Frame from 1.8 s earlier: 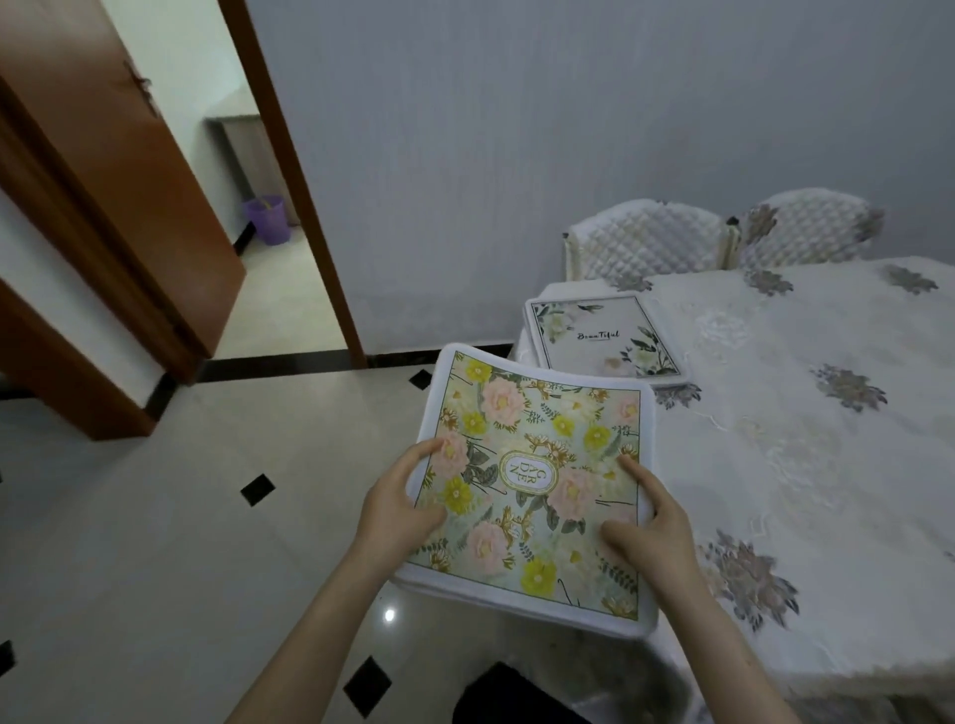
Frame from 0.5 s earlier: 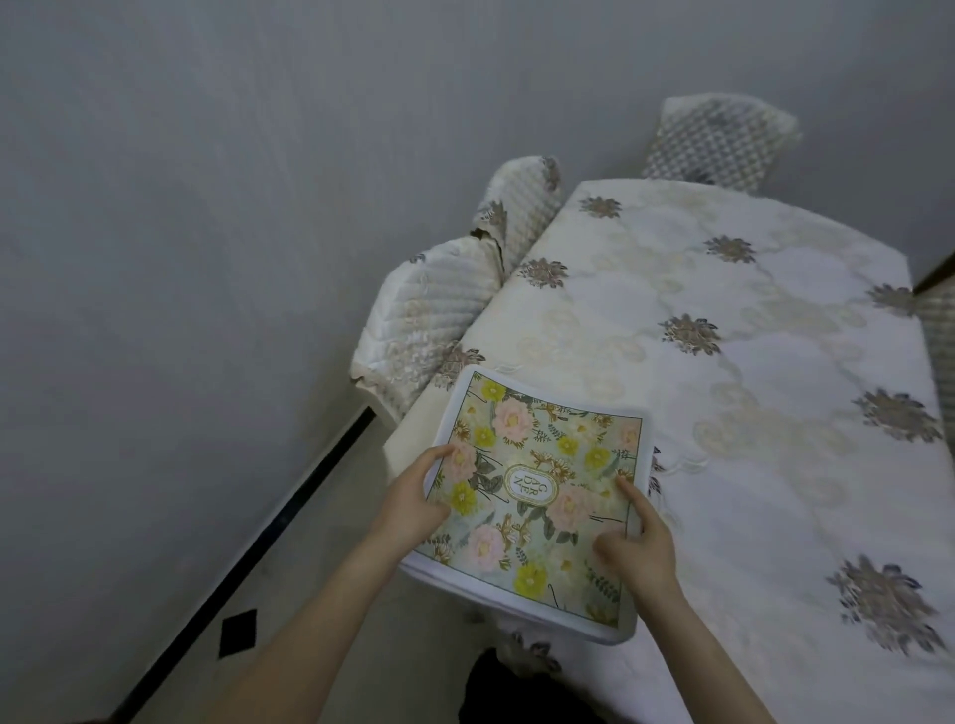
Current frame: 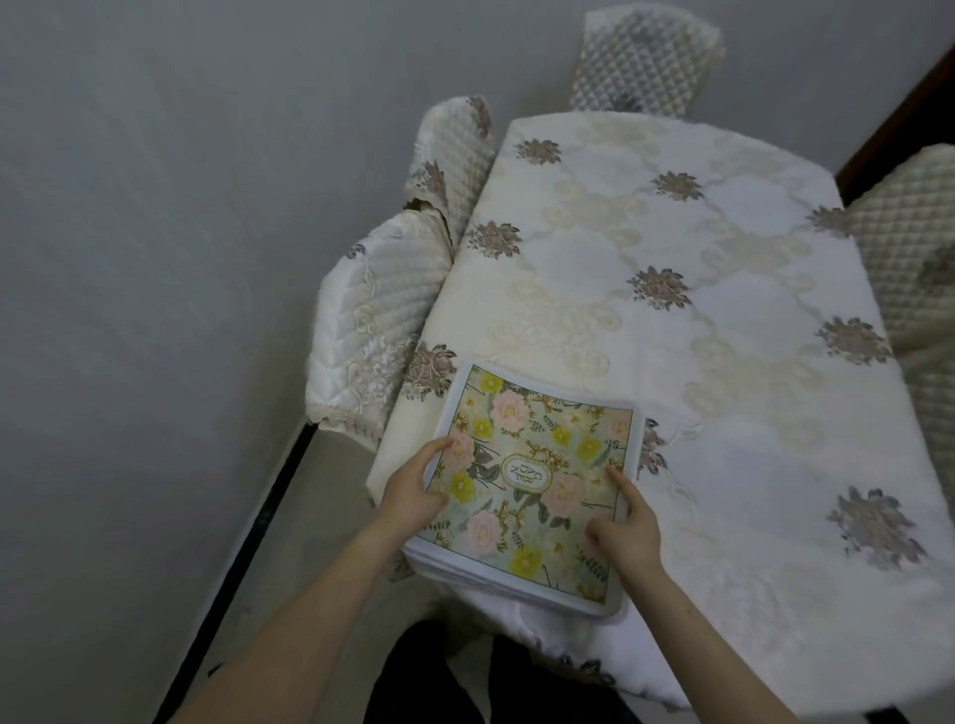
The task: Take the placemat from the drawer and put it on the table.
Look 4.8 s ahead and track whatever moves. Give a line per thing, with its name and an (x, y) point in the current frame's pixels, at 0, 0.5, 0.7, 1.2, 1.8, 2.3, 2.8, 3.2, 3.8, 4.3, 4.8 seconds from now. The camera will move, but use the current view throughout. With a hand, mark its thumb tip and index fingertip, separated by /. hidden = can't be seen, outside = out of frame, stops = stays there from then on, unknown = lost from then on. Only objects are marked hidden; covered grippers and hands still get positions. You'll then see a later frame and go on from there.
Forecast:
green placemat with pink and yellow flowers: (527, 475) (525, 474) (525, 473) (533, 483) (539, 489) (538, 489) (550, 491) (685, 571) outside outside outside
left hand: (441, 495)/(455, 441) (449, 500)/(449, 442) (447, 509)/(437, 439) (453, 523)/(428, 457) (457, 519)/(451, 462) (451, 507)/(454, 464) (463, 483)/(484, 444) (581, 516)/(621, 485) outside outside outside
right hand: (598, 529)/(608, 469) (594, 535)/(606, 477) (584, 533)/(611, 488) (595, 537)/(630, 493) (617, 543)/(633, 488) (607, 533)/(623, 493) (616, 567)/(644, 521) (746, 701)/(807, 668) outside outside outside

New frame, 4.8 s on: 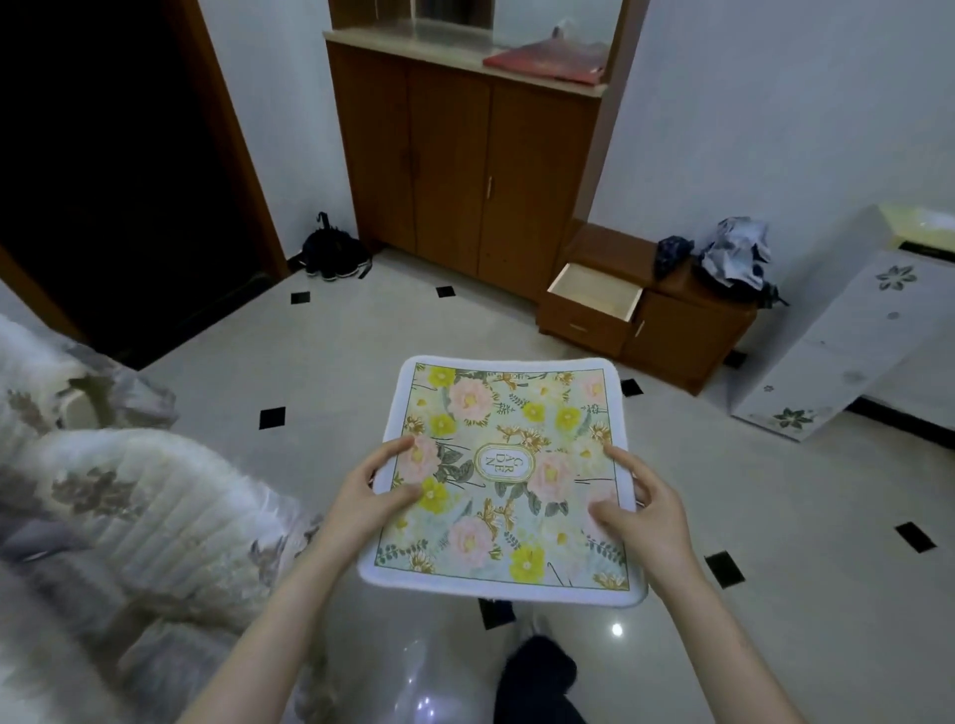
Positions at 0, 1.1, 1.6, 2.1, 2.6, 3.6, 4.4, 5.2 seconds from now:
green placemat with pink and yellow flowers: (503, 464) (244, 228) (120, 195) outside outside outside outside outside
left hand: (422, 486)/(416, 440) (203, 250)/(174, 232) (88, 212)/(53, 200) outside outside outside outside outside
right hand: (596, 508)/(604, 449) (307, 220)/(291, 193) (178, 180)/(156, 161) (18, 177)/outside outside outside outside outside

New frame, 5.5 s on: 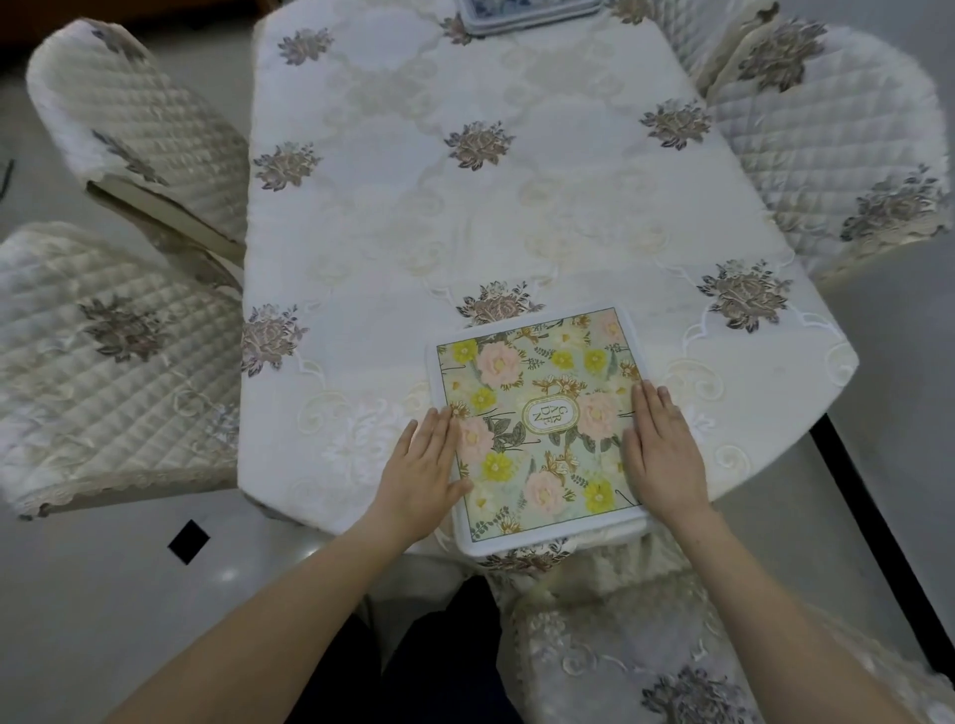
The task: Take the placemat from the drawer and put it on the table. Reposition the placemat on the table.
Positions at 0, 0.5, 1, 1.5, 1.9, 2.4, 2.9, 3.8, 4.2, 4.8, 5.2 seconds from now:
left hand: (473, 476)/(446, 437) (467, 471)/(448, 426) (495, 369)/(484, 334) (467, 376)/(453, 336) (521, 440)/(507, 400) (498, 481)/(484, 430) (461, 471)/(461, 426) outside outside outside outside
right hand: (631, 427)/(641, 388) (624, 433)/(643, 399) (497, 351)/(504, 319) (583, 341)/(597, 306) (532, 423)/(540, 381) (602, 449)/(610, 402) (606, 440)/(613, 400) outside outside outside outside

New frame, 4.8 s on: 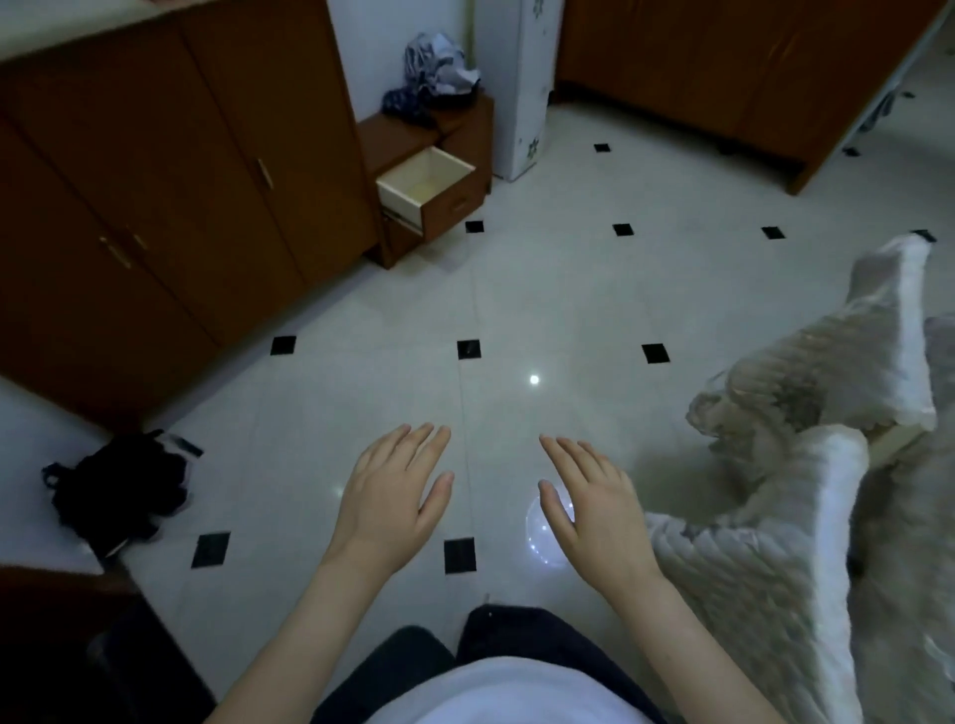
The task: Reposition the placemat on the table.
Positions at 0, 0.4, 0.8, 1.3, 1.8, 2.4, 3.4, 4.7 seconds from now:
left hand: (445, 466)/(439, 440) (510, 313)/(508, 310) (580, 180)/(586, 182) (708, 146)/(708, 154) (832, 107)/(830, 117) outside outside outside
right hand: (547, 482)/(547, 443) (594, 340)/(604, 320) (646, 220)/(664, 218) (760, 173)/(774, 177) (873, 137)/(884, 145) outside outside outside

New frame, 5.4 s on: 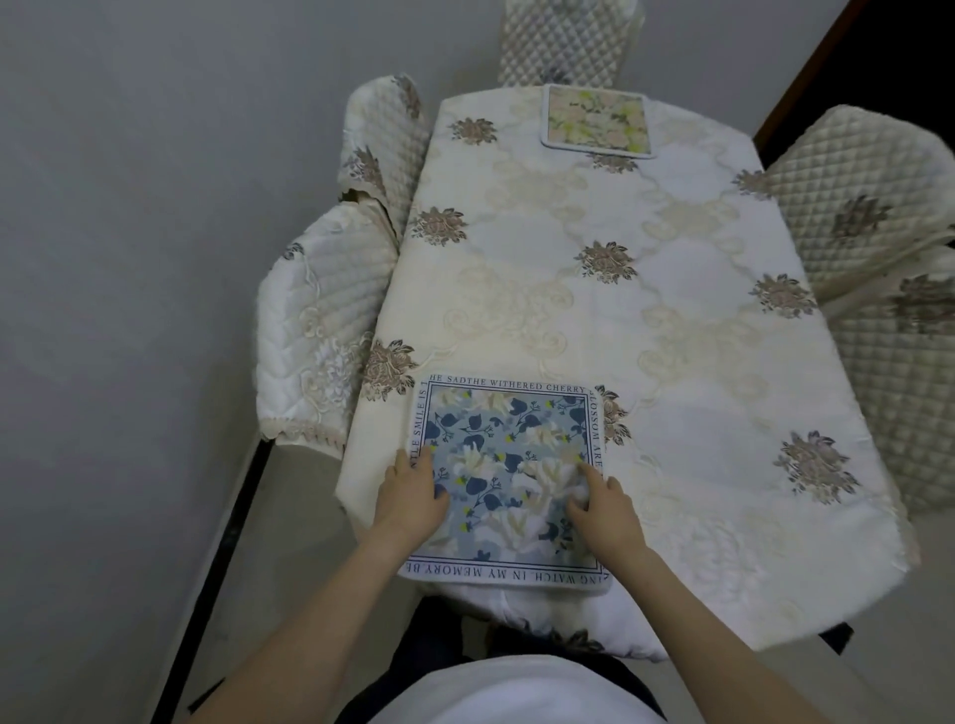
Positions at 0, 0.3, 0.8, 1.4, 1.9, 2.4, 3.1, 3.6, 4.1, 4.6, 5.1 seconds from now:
blue floral placemat with lettered border: (506, 470) (504, 470) (500, 480) (593, 476) (947, 669) outside outside outside outside outside outside
left hand: (439, 486)/(424, 445) (425, 481)/(422, 444) (430, 494)/(432, 434) (508, 464)/(523, 392) (831, 625)/(871, 544) outside outside outside outside outside outside
right hand: (569, 499)/(577, 463) (578, 501)/(580, 464) (559, 532)/(576, 479) (654, 562)/(697, 504) outside outside outside outside outside outside outside

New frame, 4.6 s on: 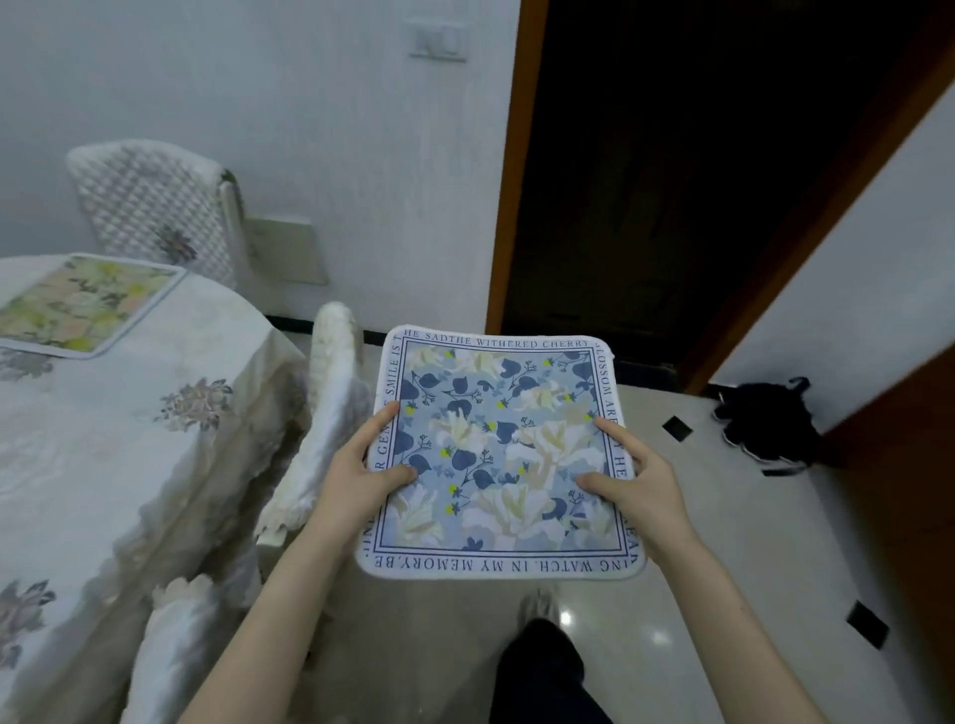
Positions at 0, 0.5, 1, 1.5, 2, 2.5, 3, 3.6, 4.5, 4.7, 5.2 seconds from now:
blue floral placemat with lettered border: (497, 443) (442, 312) (264, 305) (175, 335) (135, 386) (130, 398) stops
left hand: (415, 473)/(401, 404) (393, 358)/(354, 313) (223, 360)/(161, 333) (152, 389)/(86, 378) (119, 438)/(52, 435) (110, 455)/(56, 454) (101, 439)/(71, 457) (63, 408)/(19, 415) (153, 414)/(118, 413) (152, 417)/(114, 423) (119, 438)/(79, 445)
right hand: (575, 481)/(591, 419) (504, 309)/(492, 267) (324, 285)/(299, 249) (226, 307)/(195, 280) (181, 351)/(150, 335) (180, 361)/(158, 344) (171, 357)/(153, 353) (89, 381)/(63, 375) (142, 411)/(122, 405) (159, 395)/(138, 386) (167, 372)/(148, 370)

